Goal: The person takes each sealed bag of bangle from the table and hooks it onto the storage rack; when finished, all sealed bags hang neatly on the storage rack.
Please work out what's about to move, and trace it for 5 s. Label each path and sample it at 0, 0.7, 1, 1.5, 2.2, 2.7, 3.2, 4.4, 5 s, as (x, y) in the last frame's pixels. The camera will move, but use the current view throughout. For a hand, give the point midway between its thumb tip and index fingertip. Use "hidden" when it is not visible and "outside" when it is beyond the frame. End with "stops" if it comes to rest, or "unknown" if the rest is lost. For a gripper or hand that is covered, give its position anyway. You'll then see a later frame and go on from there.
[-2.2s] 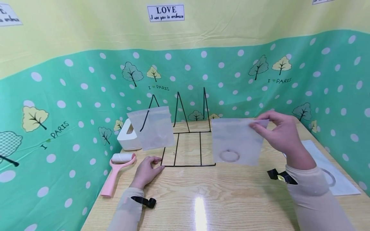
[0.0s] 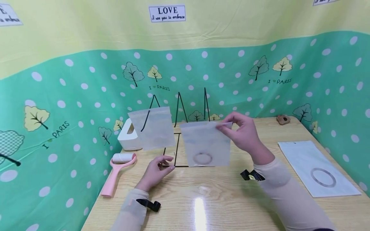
translucent sealed bag with bangle: (206, 144) (195, 147) (190, 148) (186, 149) (179, 146) (178, 144) (178, 143) (178, 130) (178, 126)
left hand: (170, 164) (177, 167) (176, 167) (171, 167) (164, 163) (163, 161) (163, 158) (162, 143) (162, 138)
right hand: (220, 127) (206, 131) (202, 133) (196, 135) (188, 133) (187, 129) (193, 128) (194, 115) (193, 111)

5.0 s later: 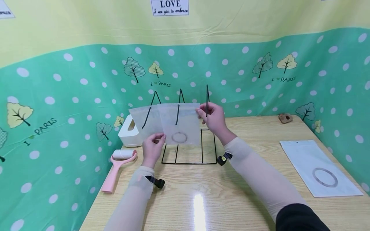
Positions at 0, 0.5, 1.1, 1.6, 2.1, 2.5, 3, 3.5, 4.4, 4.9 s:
left hand: (163, 136) (164, 134) (165, 134) (165, 135) (164, 139) (164, 144) (162, 155) (161, 158) (163, 161) (163, 160)
right hand: (195, 109) (196, 106) (196, 107) (196, 108) (198, 109) (207, 111) (227, 116) (248, 119) (279, 126) (292, 126)

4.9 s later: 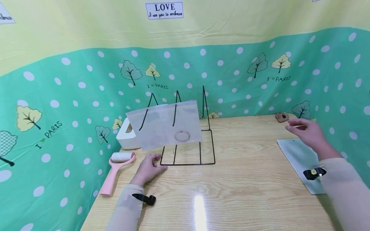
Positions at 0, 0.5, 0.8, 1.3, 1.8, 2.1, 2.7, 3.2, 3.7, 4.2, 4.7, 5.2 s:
translucent sealed bag with bangle: (306, 162) (306, 162) (306, 162) (306, 162) (306, 162) (306, 162) (302, 164) (301, 165) (289, 160) (282, 161) (275, 154) hidden
right hand: (287, 124) (292, 126) (295, 128) (297, 134) (298, 138) (296, 139) (292, 141) (293, 142) (289, 138) (285, 138) (285, 132) (289, 125)

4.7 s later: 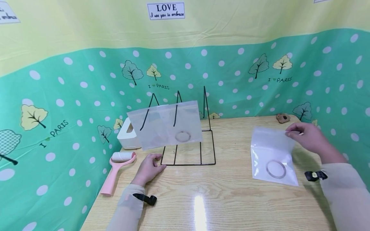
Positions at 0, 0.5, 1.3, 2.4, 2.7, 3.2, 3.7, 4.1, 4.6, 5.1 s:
translucent sealed bag with bangle: (273, 156) (274, 149) (272, 138) (262, 129) (261, 130) (258, 132) (249, 134) (243, 136) (233, 138) (224, 138)
left hand: (161, 162) (161, 161) (161, 161) (161, 161) (161, 161) (161, 161) (161, 161) (167, 161) (178, 160) (190, 158)
right hand: (286, 133) (290, 126) (292, 123) (284, 109) (283, 109) (280, 111) (272, 113) (266, 114) (252, 116) (241, 117)

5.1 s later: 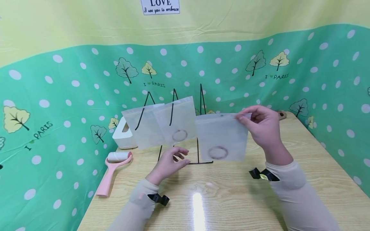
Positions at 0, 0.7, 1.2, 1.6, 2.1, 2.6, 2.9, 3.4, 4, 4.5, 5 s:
translucent sealed bag with bangle: (222, 137) (209, 139) (203, 139) (202, 137) (201, 133) (200, 127) (201, 125) (201, 120) stops
left hand: (187, 158) (190, 157) (185, 156) (183, 154) (183, 149) (182, 141) (183, 138) (183, 134) stops
right hand: (239, 116) (223, 117) (216, 119) (215, 117) (214, 113) (213, 107) (212, 104) (212, 100) (212, 98) (213, 98) (216, 99)

